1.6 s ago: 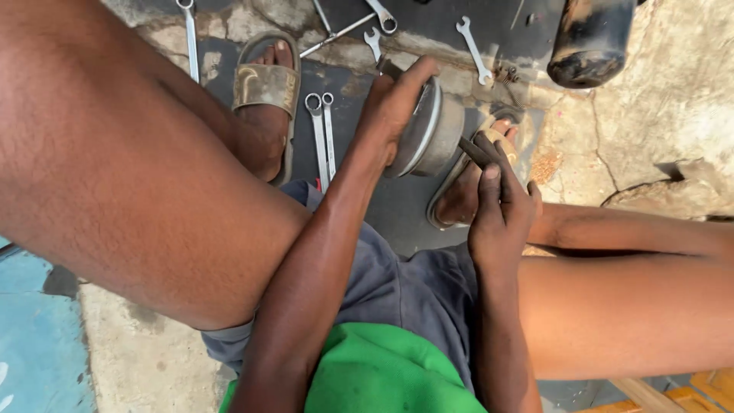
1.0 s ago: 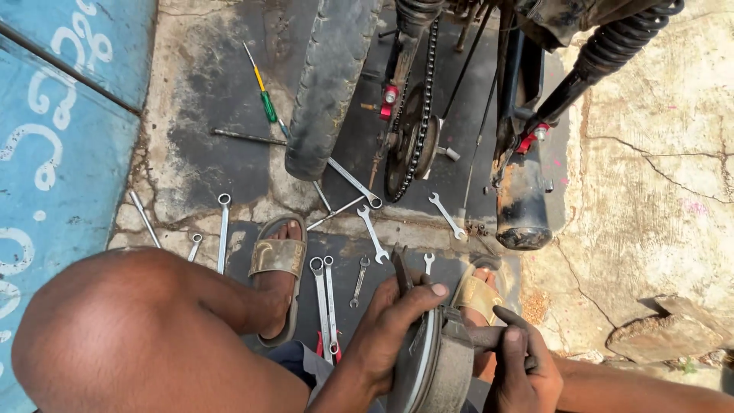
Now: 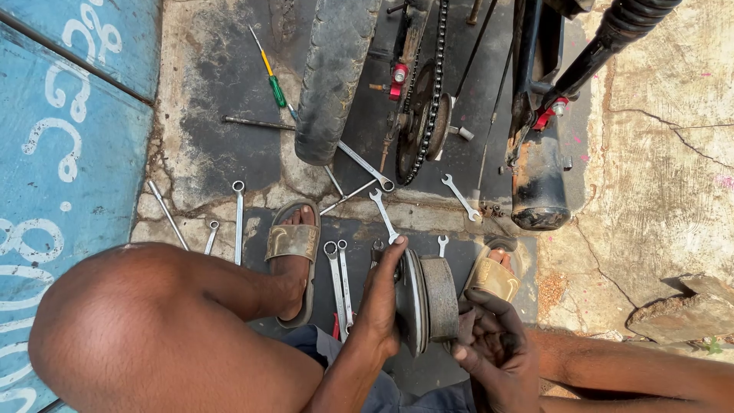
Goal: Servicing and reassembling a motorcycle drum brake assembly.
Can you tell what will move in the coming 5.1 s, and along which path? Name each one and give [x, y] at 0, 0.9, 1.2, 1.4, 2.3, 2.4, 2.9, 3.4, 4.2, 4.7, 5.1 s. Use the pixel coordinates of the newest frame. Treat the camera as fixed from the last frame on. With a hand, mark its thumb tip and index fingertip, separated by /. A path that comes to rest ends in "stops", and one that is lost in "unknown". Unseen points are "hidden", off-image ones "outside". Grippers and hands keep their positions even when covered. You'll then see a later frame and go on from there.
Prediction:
round metal drum brake plate with shoes: [425, 299] [460, 296] [431, 293] [425, 292] [427, 295] [428, 294] [421, 295] [425, 299] [410, 293] [422, 299] [422, 299]
dark piece of sandpaper: [473, 327] [493, 322] [473, 329] [518, 313] [490, 304] [473, 313] [443, 309] [469, 307] [453, 345] [447, 307] [446, 318]
left hand: [396, 242]/[420, 255] [421, 259]/[412, 264] [417, 243]/[453, 266] [403, 242]/[445, 264] [405, 240]/[435, 250] [404, 239]/[433, 251] [403, 247]/[403, 244] [406, 265]/[401, 244] [364, 239]/[404, 245] [381, 244]/[408, 255] [377, 247]/[407, 254]
right hand: [454, 346]/[472, 295] [475, 317]/[478, 298] [433, 335]/[445, 311] [504, 317]/[513, 284] [491, 317]/[494, 299] [467, 324]/[474, 309] [445, 328]/[449, 302] [461, 321]/[476, 297] [440, 334]/[457, 335] [448, 307]/[463, 301] [444, 320]/[457, 306]

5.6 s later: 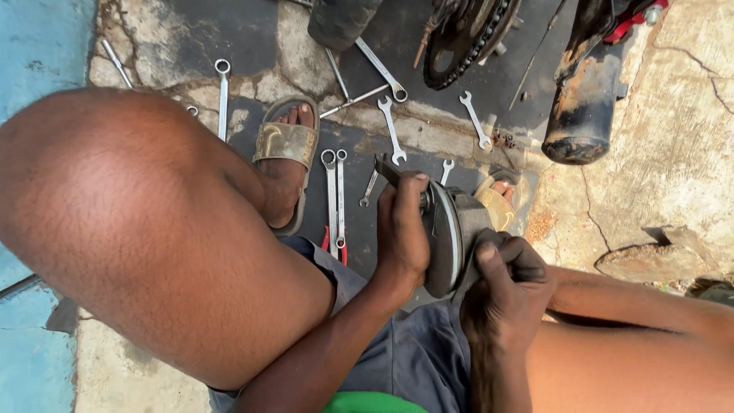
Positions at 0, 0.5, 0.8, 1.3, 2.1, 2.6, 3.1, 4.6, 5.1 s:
round metal drum brake plate with shoes: [453, 239] [456, 246] [458, 246] [464, 236] [458, 231] [462, 231] [461, 232] [435, 225] [435, 226]
dark piece of sandpaper: [482, 249] [470, 292] [480, 292] [492, 265] [477, 269] [499, 246] [494, 240] [480, 219] [484, 224]
left hand: [416, 176]/[431, 193] [419, 182]/[434, 189] [420, 179]/[443, 193] [438, 170]/[450, 192] [425, 164]/[438, 174] [433, 166]/[443, 181] [426, 166]/[438, 189] [422, 167]/[428, 188] [423, 165]/[430, 179]
right hand: [490, 263]/[495, 278] [473, 285]/[482, 274] [475, 282]/[485, 274] [505, 262]/[505, 278] [478, 264]/[499, 249] [506, 254]/[522, 242] [508, 239]/[516, 253] [491, 217]/[500, 219] [487, 219]/[496, 227]

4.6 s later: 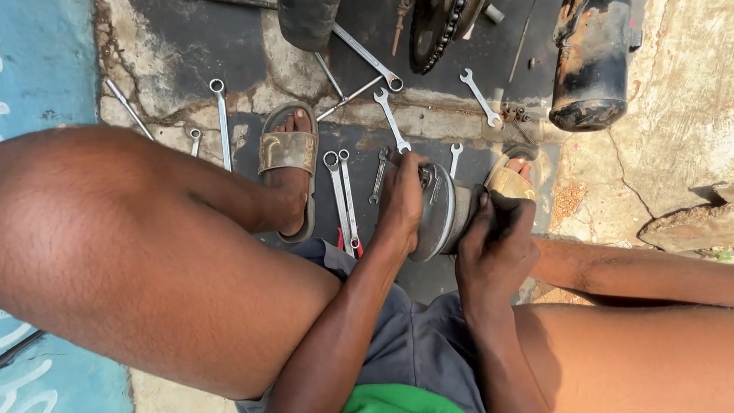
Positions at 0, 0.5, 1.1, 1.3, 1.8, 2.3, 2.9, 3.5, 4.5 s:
round metal drum brake plate with shoes: [439, 213] [438, 215] [441, 223] [443, 223] [438, 220] [439, 218] [429, 217] [418, 207] [412, 217]
dark piece of sandpaper: [477, 203] [481, 207] [485, 213] [490, 214] [488, 218] [491, 235] [514, 227] [463, 223] [477, 225]
left hand: [415, 156]/[428, 176] [414, 155]/[428, 167] [425, 163]/[429, 189] [430, 163]/[429, 182] [421, 159]/[426, 181] [408, 157]/[426, 172] [395, 166]/[431, 176] [378, 176]/[416, 173] [378, 174]/[418, 175]
right hand: [488, 199]/[498, 201] [483, 202]/[493, 210] [482, 203]/[494, 210] [486, 203]/[497, 211] [478, 211]/[487, 217] [495, 235]/[507, 237] [505, 218]/[513, 224] [462, 224]/[472, 226] [470, 228]/[482, 228]

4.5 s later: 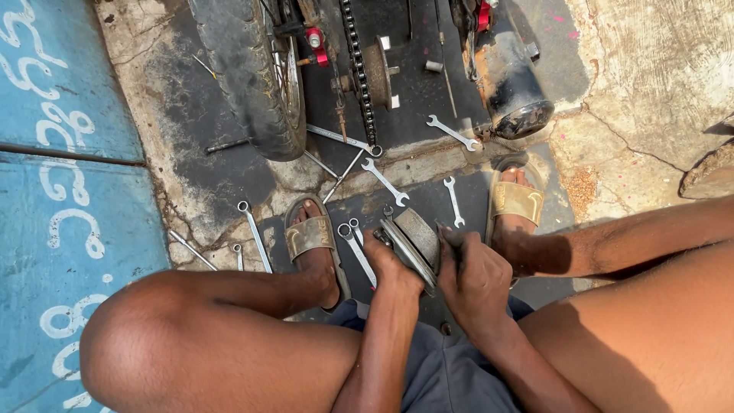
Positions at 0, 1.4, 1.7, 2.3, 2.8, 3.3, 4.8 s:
round metal drum brake plate with shoes: [412, 248] [453, 229] [459, 219] [457, 234] [438, 241] [432, 227] [416, 243]
dark piece of sandpaper: [447, 239] [460, 230] [471, 222] [471, 232] [446, 229] [434, 242] [456, 238]
left hand: [368, 222]/[403, 211] [408, 197]/[433, 211] [429, 190]/[440, 211] [435, 202]/[420, 192] [408, 198]/[425, 207] [401, 186]/[413, 203] [383, 195]/[404, 205]
right hand: [444, 243]/[451, 241] [462, 227]/[470, 225] [470, 220]/[478, 212] [473, 226]/[482, 220] [442, 232]/[456, 223] [428, 247]/[449, 210] [455, 232]/[473, 248]

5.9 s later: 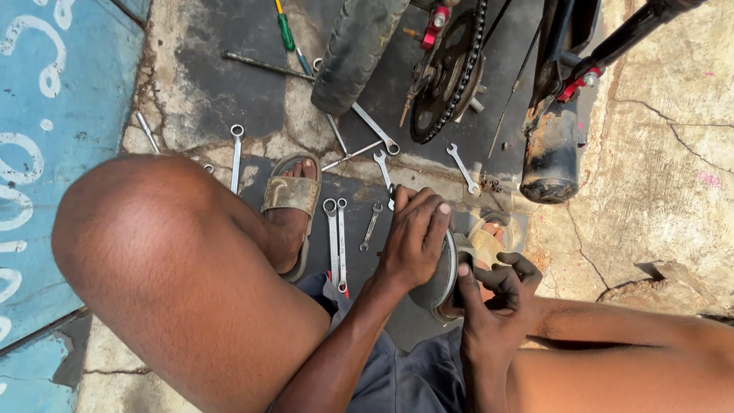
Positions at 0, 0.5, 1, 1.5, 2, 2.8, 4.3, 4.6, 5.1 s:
dark piece of sandpaper: [466, 262] [474, 253] [488, 270] [469, 241] [471, 237] [457, 276] [483, 244] [479, 256] [467, 244]
left hand: [445, 205]/[445, 223] [458, 219]/[454, 227] [444, 201]/[444, 223] [452, 210]/[447, 219] [458, 221]/[452, 220] [413, 196]/[423, 218] [443, 211]/[444, 224] [439, 213]/[438, 216] [423, 204]/[425, 212]
right hand: [464, 269]/[468, 275] [470, 256]/[475, 262] [489, 274]/[498, 283] [465, 246]/[476, 234] [467, 242]/[472, 244] [456, 280]/[466, 287] [483, 248]/[488, 253] [475, 257]/[503, 244] [460, 246]/[489, 227]

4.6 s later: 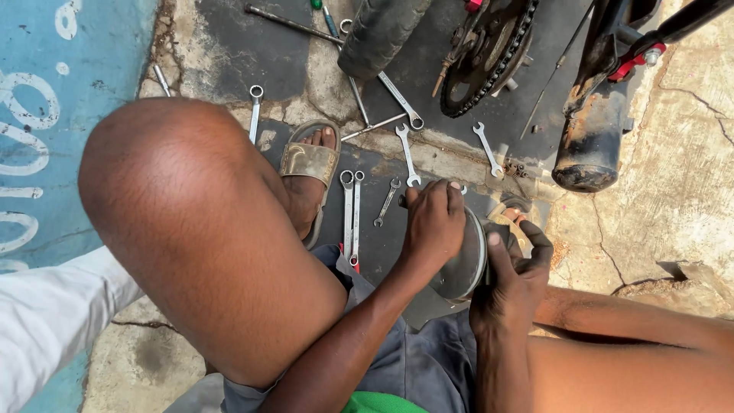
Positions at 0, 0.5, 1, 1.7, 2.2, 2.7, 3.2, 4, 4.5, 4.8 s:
round metal drum brake plate with shoes: [466, 255] [450, 243] [450, 242] [452, 239] [445, 232] [459, 242] [457, 236] [453, 233] stops
dark piece of sandpaper: [497, 235] [485, 222] [481, 242] [495, 220] [474, 231] [498, 221] [496, 234] [492, 245] [477, 241] [479, 227]
left hand: [456, 188]/[453, 191] [438, 178]/[439, 187] [436, 179]/[441, 206] [429, 175]/[432, 192] [426, 165]/[436, 190] [436, 178]/[436, 188] [448, 162]/[441, 202] [447, 168]/[448, 200] [438, 165]/[440, 197] [441, 167]/[443, 196]
right hand: [493, 237]/[523, 223] [477, 224]/[509, 205] [477, 246]/[506, 216] [489, 224]/[472, 228] [466, 236]/[462, 233] [488, 225]/[477, 230] [490, 235]/[475, 232] [467, 249]/[476, 244] [469, 244]/[478, 247] [474, 239]/[487, 247]

